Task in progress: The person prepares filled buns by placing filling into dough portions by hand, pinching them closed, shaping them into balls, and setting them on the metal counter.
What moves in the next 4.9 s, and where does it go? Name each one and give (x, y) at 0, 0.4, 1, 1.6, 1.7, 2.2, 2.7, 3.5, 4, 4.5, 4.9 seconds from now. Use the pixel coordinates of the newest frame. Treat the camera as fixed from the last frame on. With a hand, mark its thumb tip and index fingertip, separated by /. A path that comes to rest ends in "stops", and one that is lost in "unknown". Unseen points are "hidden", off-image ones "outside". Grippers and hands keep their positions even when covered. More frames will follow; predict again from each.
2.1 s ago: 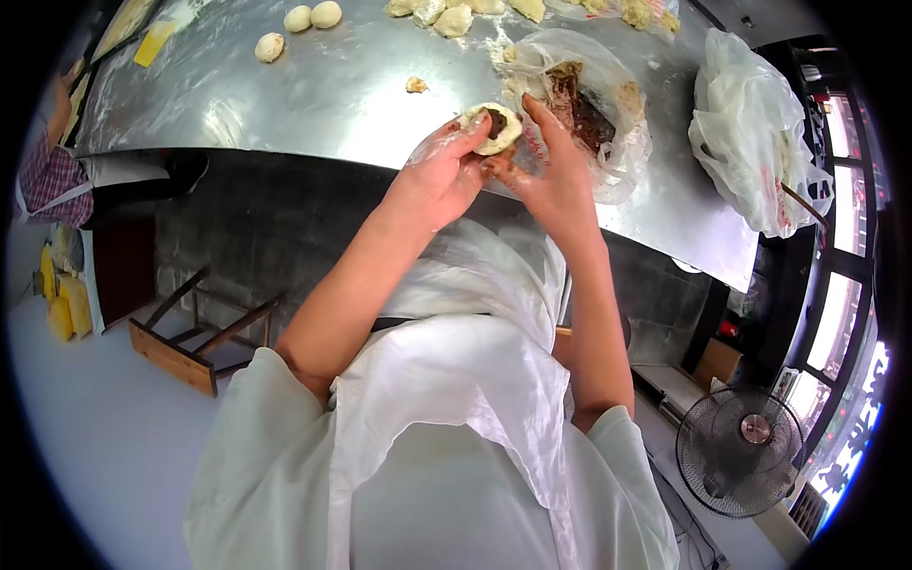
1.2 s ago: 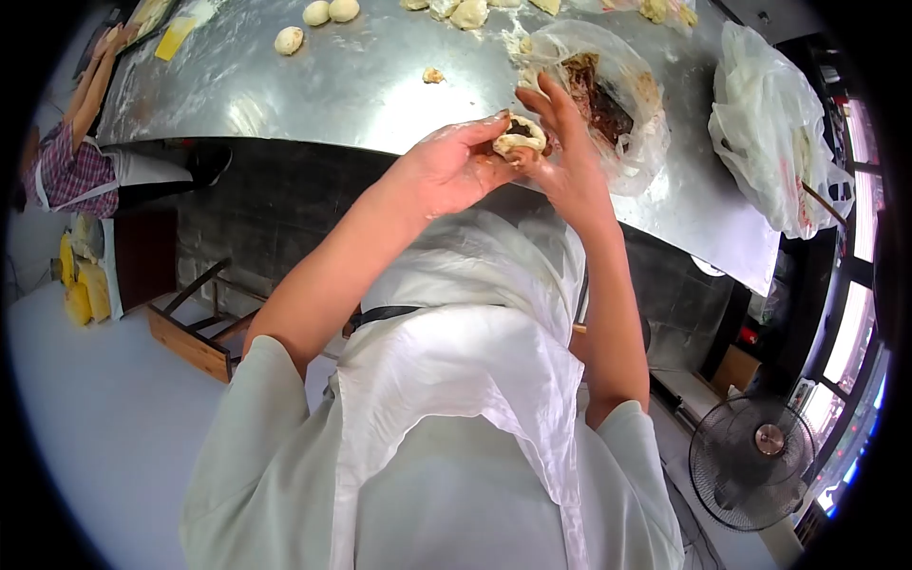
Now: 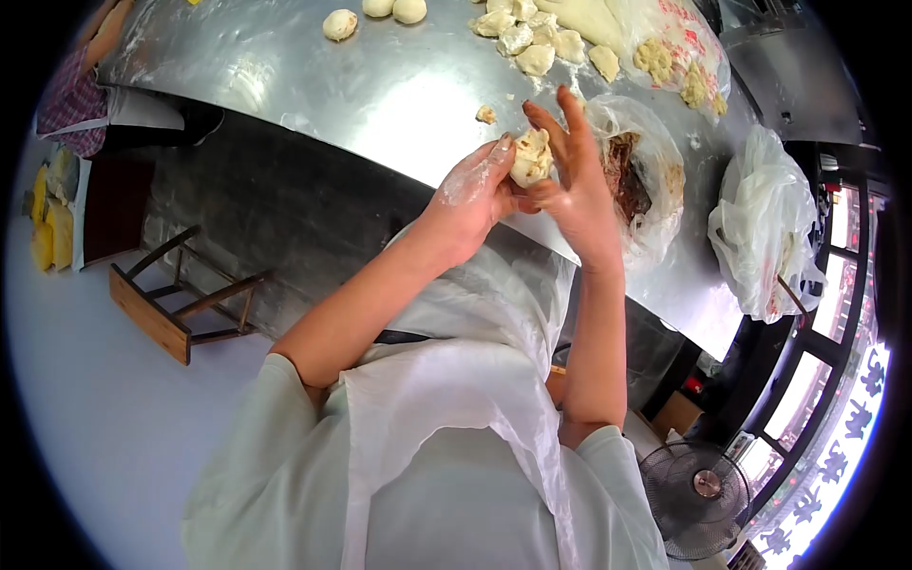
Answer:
round filled dough bun: (532, 158) (529, 166) (530, 184) (476, 154) (467, 156) (425, 109) (417, 107) outside outside stops
left hand: (505, 142)/(535, 149) (500, 143)/(535, 153) (503, 156)/(543, 177) (457, 123)/(493, 116) (456, 121)/(486, 108) (388, 103)/(386, 69) (359, 96)/(372, 84) (354, 104)/(367, 86) (360, 96)/(369, 79) (343, 32)/(333, 9) outside
right hand: (527, 158)/(551, 94) (530, 143)/(530, 116) (545, 167)/(530, 129) (472, 157)/(480, 106) (465, 158)/(466, 100) (477, 142)/(493, 101) (405, 138)/(426, 86) outside (426, 18)/(424, 5) (526, 234)/(520, 217) (510, 190)/(503, 167)

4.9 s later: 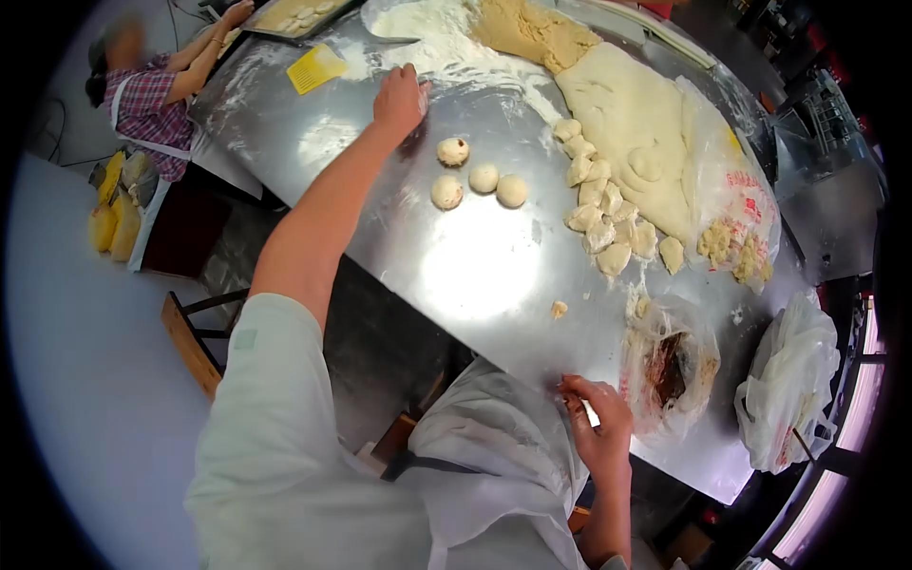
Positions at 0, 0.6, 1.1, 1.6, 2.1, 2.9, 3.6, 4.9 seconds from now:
left hand: (429, 84)/(410, 74) (421, 48)/(412, 42) (610, 196)/(603, 204) (683, 363)/(695, 356) (679, 363)/(691, 352) (679, 342)/(678, 345) (672, 354)/(691, 326) (729, 365)/(717, 383)
right hand: (572, 399)/(571, 383) (611, 332)/(614, 299) (650, 371)/(654, 354) (694, 377)/(691, 364) (690, 400)/(702, 377) (649, 409)/(654, 401) (690, 350)/(680, 339) (721, 383)/(696, 356)

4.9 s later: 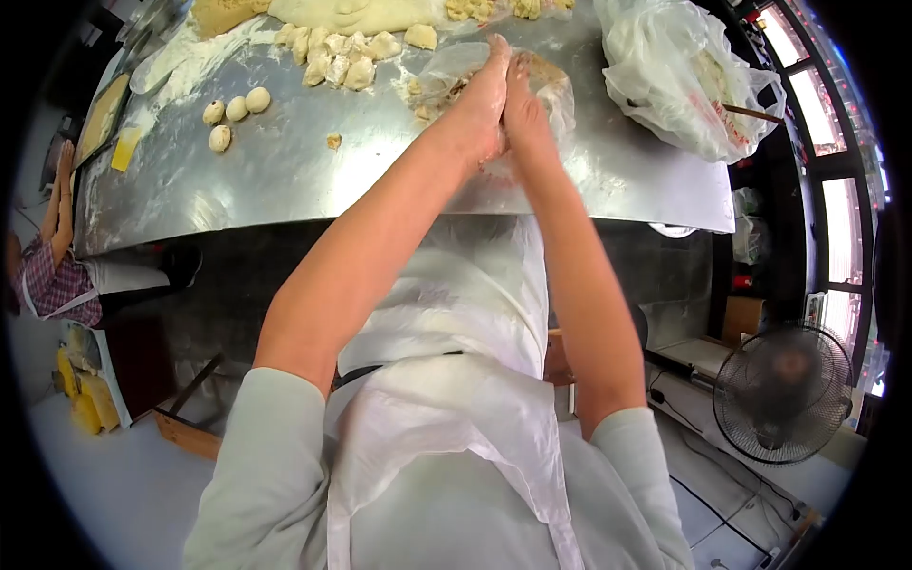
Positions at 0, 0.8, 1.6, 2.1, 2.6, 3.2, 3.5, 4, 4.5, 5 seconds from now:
clear plastic bag of dark filling: (499, 103) (499, 103) (503, 114) (500, 104) (519, 71) (508, 87) (506, 89) (524, 92) (536, 93) (529, 76)
left hand: (490, 37)/(533, 77) (515, 94)/(513, 103) (474, 95)/(456, 96) (474, 112)/(472, 113) (437, 92)/(438, 88) (459, 107)/(438, 76) (487, 130)/(477, 80) (507, 125)/(484, 84) (515, 139)/(504, 84) (498, 125)/(505, 89)
right hand: (516, 64)/(496, 78) (484, 152)/(476, 124) (536, 90)/(540, 67) (528, 82)/(538, 78) (596, 57)/(598, 60) (570, 80)/(553, 49) (528, 141)/(524, 114) (540, 119)/(541, 92) (561, 121)/(561, 94) (537, 112)/(531, 93)

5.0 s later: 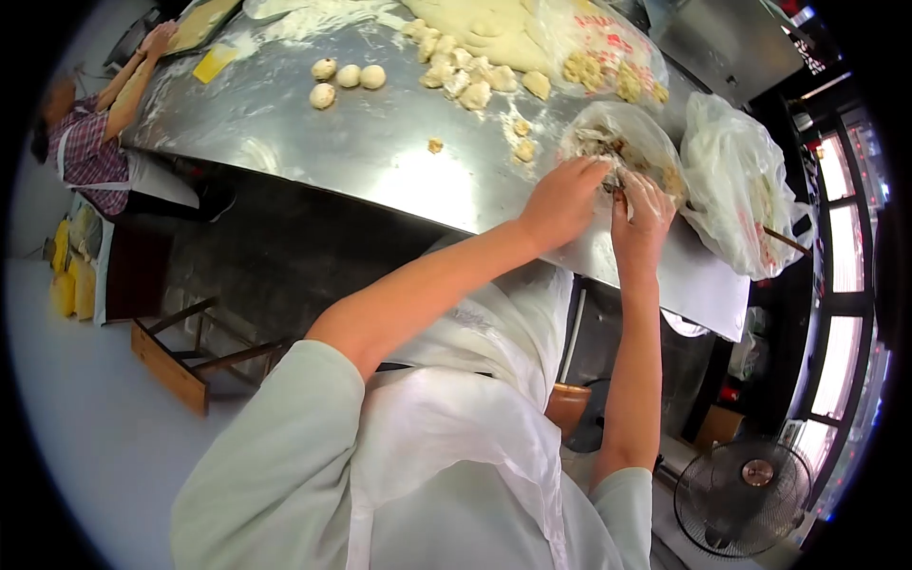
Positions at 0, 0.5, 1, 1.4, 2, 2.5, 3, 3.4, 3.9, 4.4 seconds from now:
pale dough portion: (475, 95) (474, 96) (483, 150) (534, 168) (534, 186) (534, 200) (523, 197) (616, 151) (604, 156) (611, 170)
left hand: (589, 190)/(605, 164) (426, 164)/(433, 148) (483, 140)/(498, 140) (499, 175)/(498, 157) (467, 199)/(476, 188) (479, 189)/(487, 183) (518, 172)/(536, 180) (626, 145)/(626, 141) (617, 161)/(615, 156) (614, 174)/(616, 161)
right hand: (621, 191)/(623, 174) (469, 106)/(485, 80) (484, 164)/(495, 134) (526, 184)/(528, 149) (518, 162)/(540, 131) (541, 199)/(552, 183) (600, 140)/(604, 133) (600, 210)/(596, 201) (612, 198)/(620, 177) (606, 194)/(617, 181)

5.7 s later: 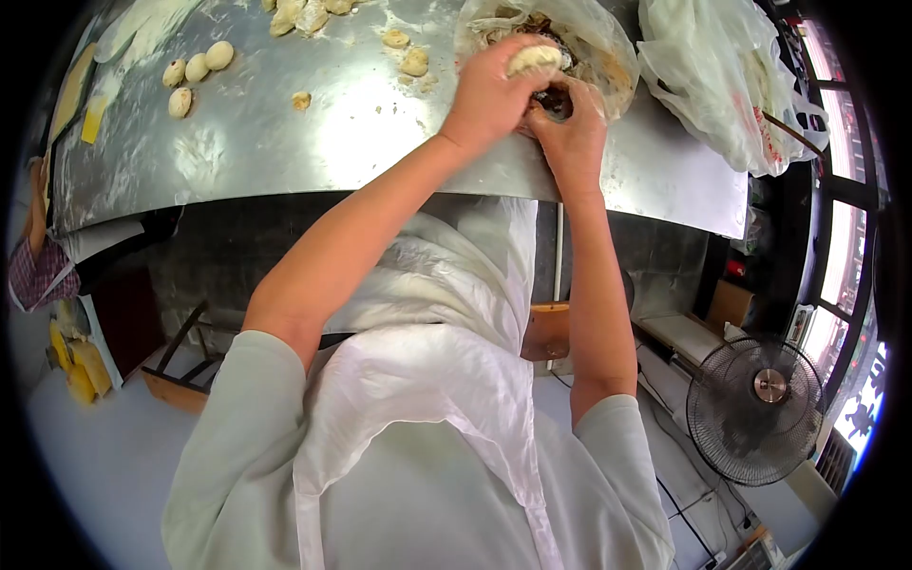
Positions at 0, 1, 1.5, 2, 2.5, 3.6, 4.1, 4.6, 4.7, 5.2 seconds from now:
pale dough portion: (533, 60) (514, 66) (541, 80) (537, 79) (527, 92) (426, 101) (448, 150) (425, 181) (414, 171) (404, 137)
lump of dark filling: (553, 101) (550, 102) (560, 106) (574, 89) (561, 90) (426, 99) (449, 143) (432, 173) (415, 169) (400, 151)
left hand: (549, 70)/(554, 49) (521, 72)/(526, 49) (543, 89)/(552, 64) (535, 92)/(544, 73) (523, 74)/(542, 56) (428, 101)/(443, 86) (447, 139)/(467, 134) (398, 146)/(429, 156) (387, 139)/(424, 150) (410, 131)/(427, 137)
right hand: (534, 104)/(552, 84) (535, 102)/(545, 81) (544, 99)/(551, 88) (576, 93)/(583, 74) (570, 100)/(583, 80) (454, 127)/(442, 103) (418, 191)/(454, 96) (401, 187)/(409, 107) (387, 193)/(415, 94) (388, 165)/(393, 106)

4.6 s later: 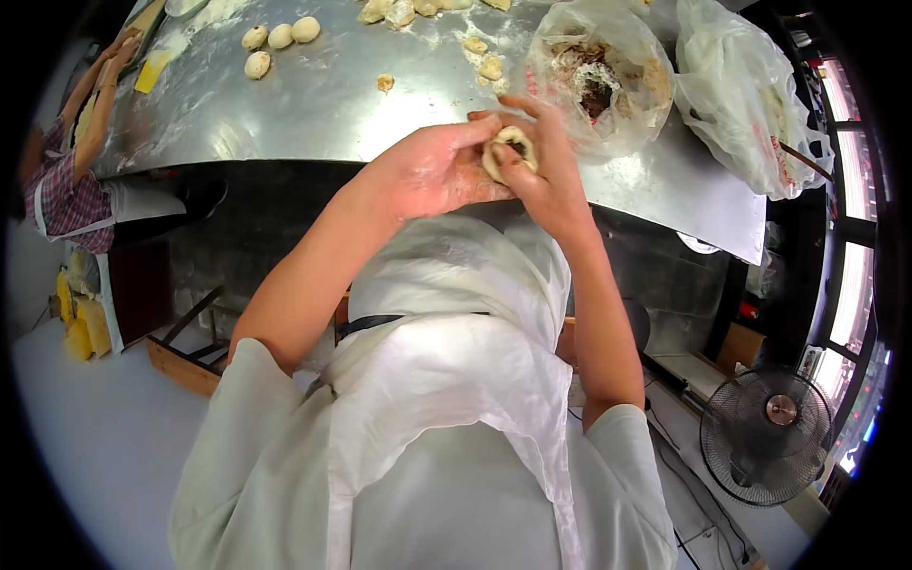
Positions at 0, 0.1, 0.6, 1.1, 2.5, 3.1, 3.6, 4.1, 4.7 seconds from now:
pale dough portion: (509, 154) (496, 148) (488, 120) (473, 119) (458, 96) (460, 106) (456, 110) (465, 131) (450, 139)
lump of dark filling: (516, 148) (497, 147) (485, 130) (474, 115) hidden hidden hidden hidden hidden
left hand: (491, 121)/(515, 134) (474, 120)/(504, 135) (496, 115)/(506, 125) (456, 104)/(478, 109) (426, 82)/(468, 84) (421, 87)/(471, 102) (415, 87)/(465, 102) (434, 100)/(482, 130) (426, 107)/(464, 112)
right hand: (488, 156)/(503, 92) (473, 160)/(507, 83) (470, 143)/(482, 93) (444, 133)/(473, 71) (449, 65)/(440, 62) (451, 71)/(444, 64) (442, 73)/(437, 75) (451, 95)/(443, 89) (454, 93)/(438, 96)

